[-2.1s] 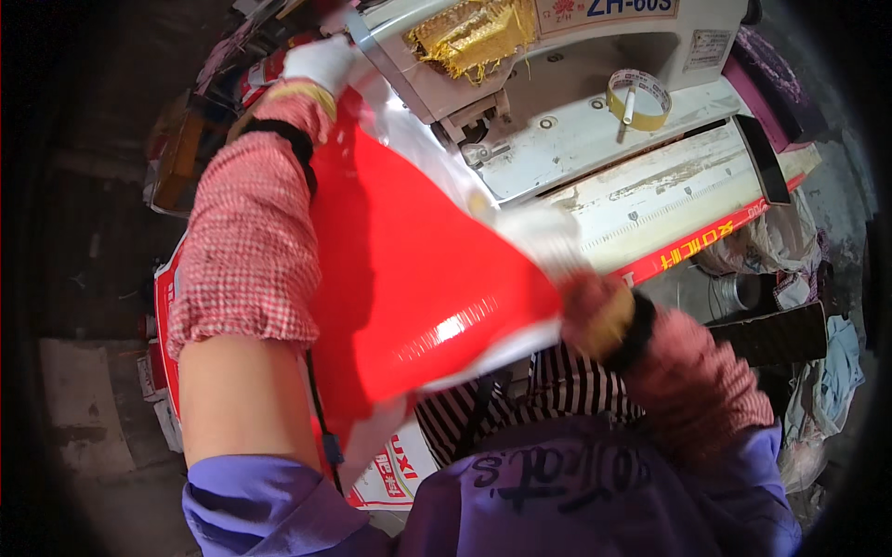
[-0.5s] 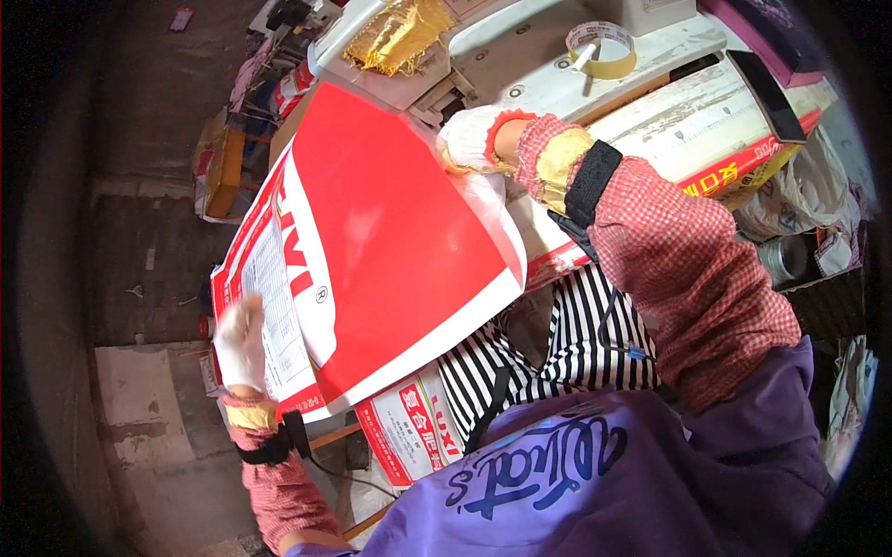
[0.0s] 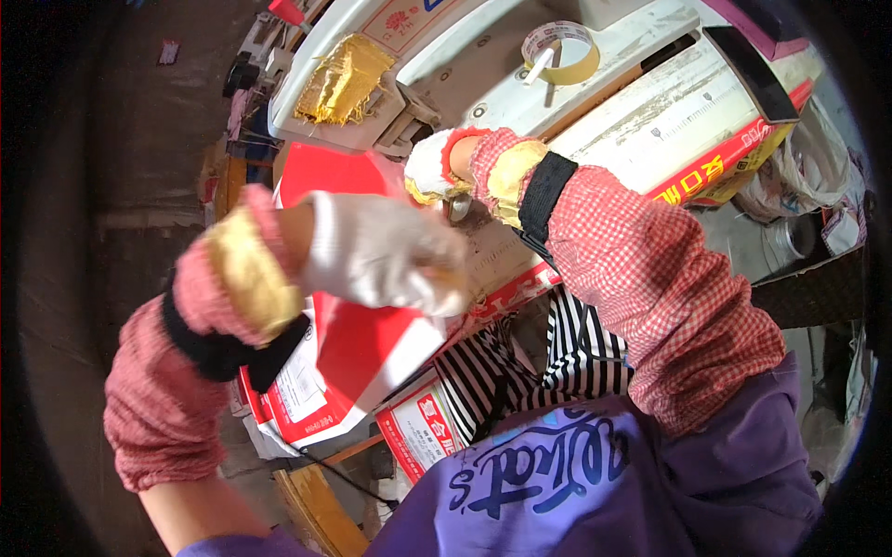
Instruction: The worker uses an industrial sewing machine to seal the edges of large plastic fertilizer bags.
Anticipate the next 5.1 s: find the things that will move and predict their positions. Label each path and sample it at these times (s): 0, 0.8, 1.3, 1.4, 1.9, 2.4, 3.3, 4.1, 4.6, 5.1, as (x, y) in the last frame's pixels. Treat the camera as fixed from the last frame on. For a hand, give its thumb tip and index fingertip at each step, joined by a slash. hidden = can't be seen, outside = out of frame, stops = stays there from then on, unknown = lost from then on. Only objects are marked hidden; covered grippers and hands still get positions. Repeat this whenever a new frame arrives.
red and white LUXI fertilizer bag: (334, 306) (295, 272) (292, 278) (290, 278) (281, 315) (291, 282) (259, 216) (258, 219) (229, 304) (298, 383)
left hand: (426, 298)/(420, 259) (349, 441)/(332, 437) (413, 456)/(419, 446) (400, 444)/(405, 432) (366, 467)/(366, 454) (366, 423)/(355, 399) (371, 278)/(381, 261) (376, 175)/(375, 171) (183, 406)/(164, 400) (333, 462)/(324, 452)
right hand: (428, 204)/(426, 201) (440, 220)/(432, 212) (459, 239)/(465, 245) (437, 233)/(441, 232) (441, 228)/(447, 208) (429, 247)/(432, 236) (426, 239)/(425, 237) (401, 210)/(403, 193) (316, 287)/(321, 280) (369, 506)/(372, 493)

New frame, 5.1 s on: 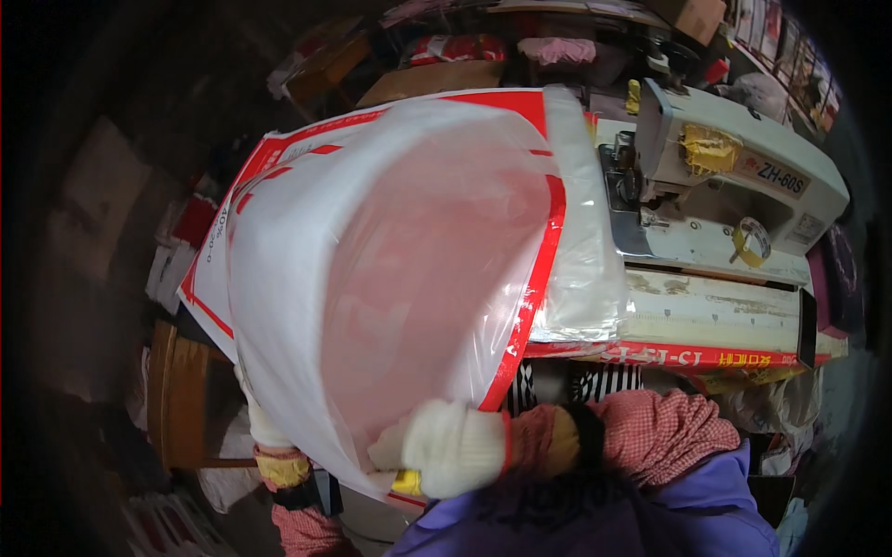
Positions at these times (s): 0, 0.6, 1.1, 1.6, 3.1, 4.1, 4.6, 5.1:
red and white LUXI fertilizer bag: (341, 272) (349, 308) (372, 294) (366, 318) (337, 435) (364, 416) (343, 445) (343, 445)
left hand: (277, 377)/(272, 358) (289, 400)/(303, 390) (305, 421)/(318, 408) (381, 492)/(397, 475) (392, 524)/(391, 522) (373, 465)/(370, 465) (522, 278)/(517, 266) (548, 241)/(543, 236)
right hand: (387, 480)/(391, 463) (513, 235)/(520, 224) (618, 286)/(627, 264) (535, 288)/(527, 263) (459, 350)/(462, 354) (489, 409)/(480, 398) (585, 325)/(580, 306) (598, 224)/(591, 227)

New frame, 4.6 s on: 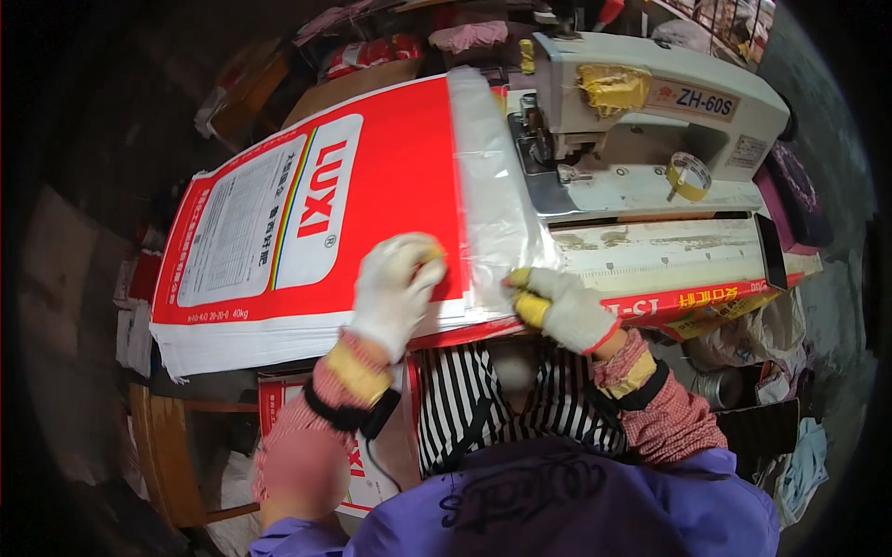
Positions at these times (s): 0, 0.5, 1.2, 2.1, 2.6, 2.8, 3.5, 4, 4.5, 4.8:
red and white LUXI fertilizer bag: (321, 209) (321, 209) (321, 209) (329, 241) (311, 261) (319, 304) (321, 261) (345, 278) (340, 292) (326, 296)
left hand: (442, 263)/(434, 252) (465, 221)/(459, 217) (466, 211)/(453, 212) (320, 243)/(318, 242) (410, 386)/(414, 373) (451, 156)/(471, 124) (436, 22)/(429, 24) outside outside outside
right hand: (522, 298)/(513, 280) (514, 192)/(510, 198) (477, 195)/(488, 193) (405, 391)/(384, 390) (464, 159)/(442, 157) (403, 194)/(398, 193) (348, 329)/(331, 314) (564, 272)/(562, 241) (547, 262)/(536, 255) (497, 266)/(499, 249)

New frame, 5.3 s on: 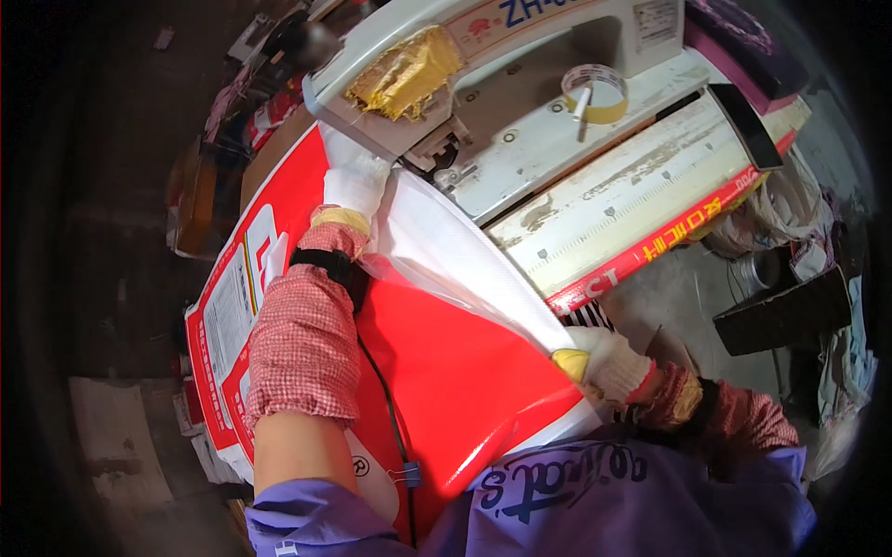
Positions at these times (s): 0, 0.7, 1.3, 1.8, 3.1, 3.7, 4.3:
red and white LUXI fertilizer bag: (376, 369) (378, 375) (376, 295) (376, 344) (321, 290) (314, 288) (320, 314)
left hand: (375, 173)/(376, 168) (389, 179)/(397, 174) (342, 110)/(342, 103) (469, 242)/(457, 226) (397, 333)/(389, 324) (454, 477)/(446, 465) (500, 461)/(498, 451)
right hand: (551, 364)/(539, 350) (581, 351)/(578, 348) (470, 276)/(460, 248) (446, 228)/(440, 221) (434, 222)/(440, 229) (431, 269)/(432, 264) (462, 244)/(472, 222)

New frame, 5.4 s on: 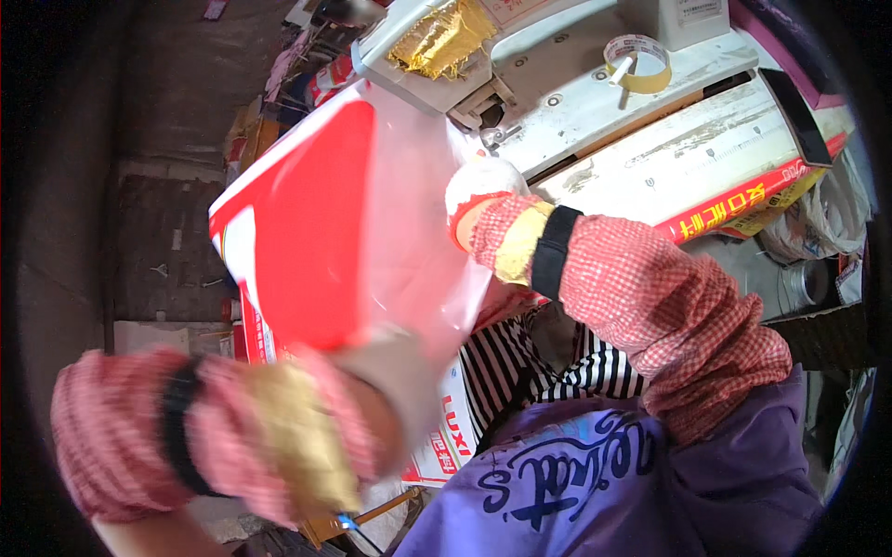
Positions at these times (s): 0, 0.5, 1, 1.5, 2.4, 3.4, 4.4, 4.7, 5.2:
red and white LUXI fertilizer bag: (328, 237) (329, 240) (335, 263) (350, 209) (308, 186) (289, 244) (306, 243) (287, 234) (315, 258)
left hand: (353, 307)/(369, 301) (439, 428)/(440, 421) (421, 491)/(411, 480) (512, 383)/(506, 362) (484, 266)/(486, 262) (288, 309)/(256, 294) (303, 322)/(304, 319) (216, 307)/(216, 297) (327, 363)/(323, 360)
right hand: (468, 198)/(471, 195) (469, 200)/(472, 197) (471, 228)/(480, 225) (468, 227)/(476, 221) (479, 183)/(483, 180) (372, 274)/(395, 259) (399, 241)/(394, 242) (393, 206)/(389, 209) (408, 272)/(416, 276)

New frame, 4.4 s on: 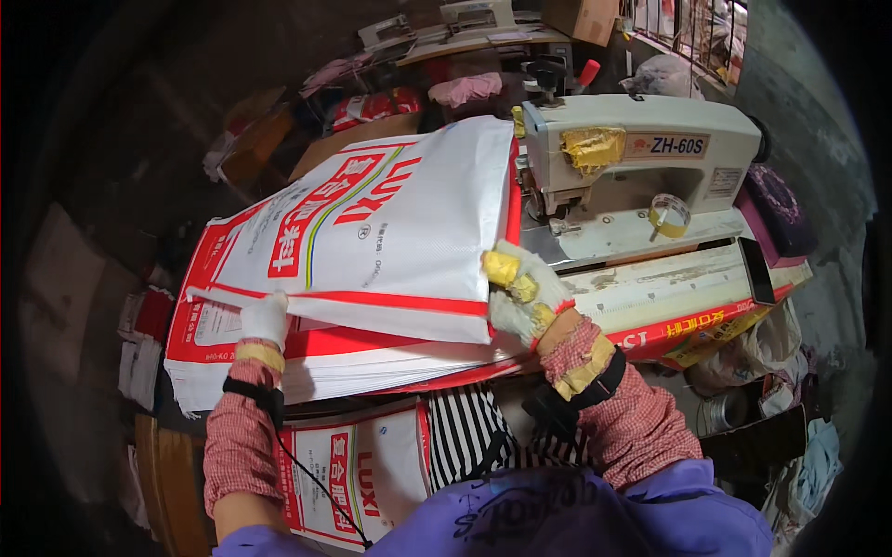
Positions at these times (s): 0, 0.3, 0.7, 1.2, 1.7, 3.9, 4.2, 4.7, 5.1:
red and white LUXI fertilizer bag: (355, 230) (368, 206) (347, 250) (341, 261) (342, 281) (316, 347) (324, 344) (324, 370) (330, 383)
left hand: (279, 309)/(280, 307) (208, 236)/(212, 227) (279, 364)/(276, 359) (291, 382)/(288, 373) (291, 386)/(287, 379) (305, 493)/(315, 480) (320, 506)/(340, 496) (371, 536)/(380, 527) (366, 533)/(379, 519)
right hand: (484, 265)/(482, 264) (510, 234)/(507, 234) (469, 296)/(470, 304) (462, 347)/(458, 340) (492, 388)/(451, 355) (507, 263)/(521, 262) (542, 324)/(551, 304) (491, 331)/(484, 319) (541, 458)/(524, 440)

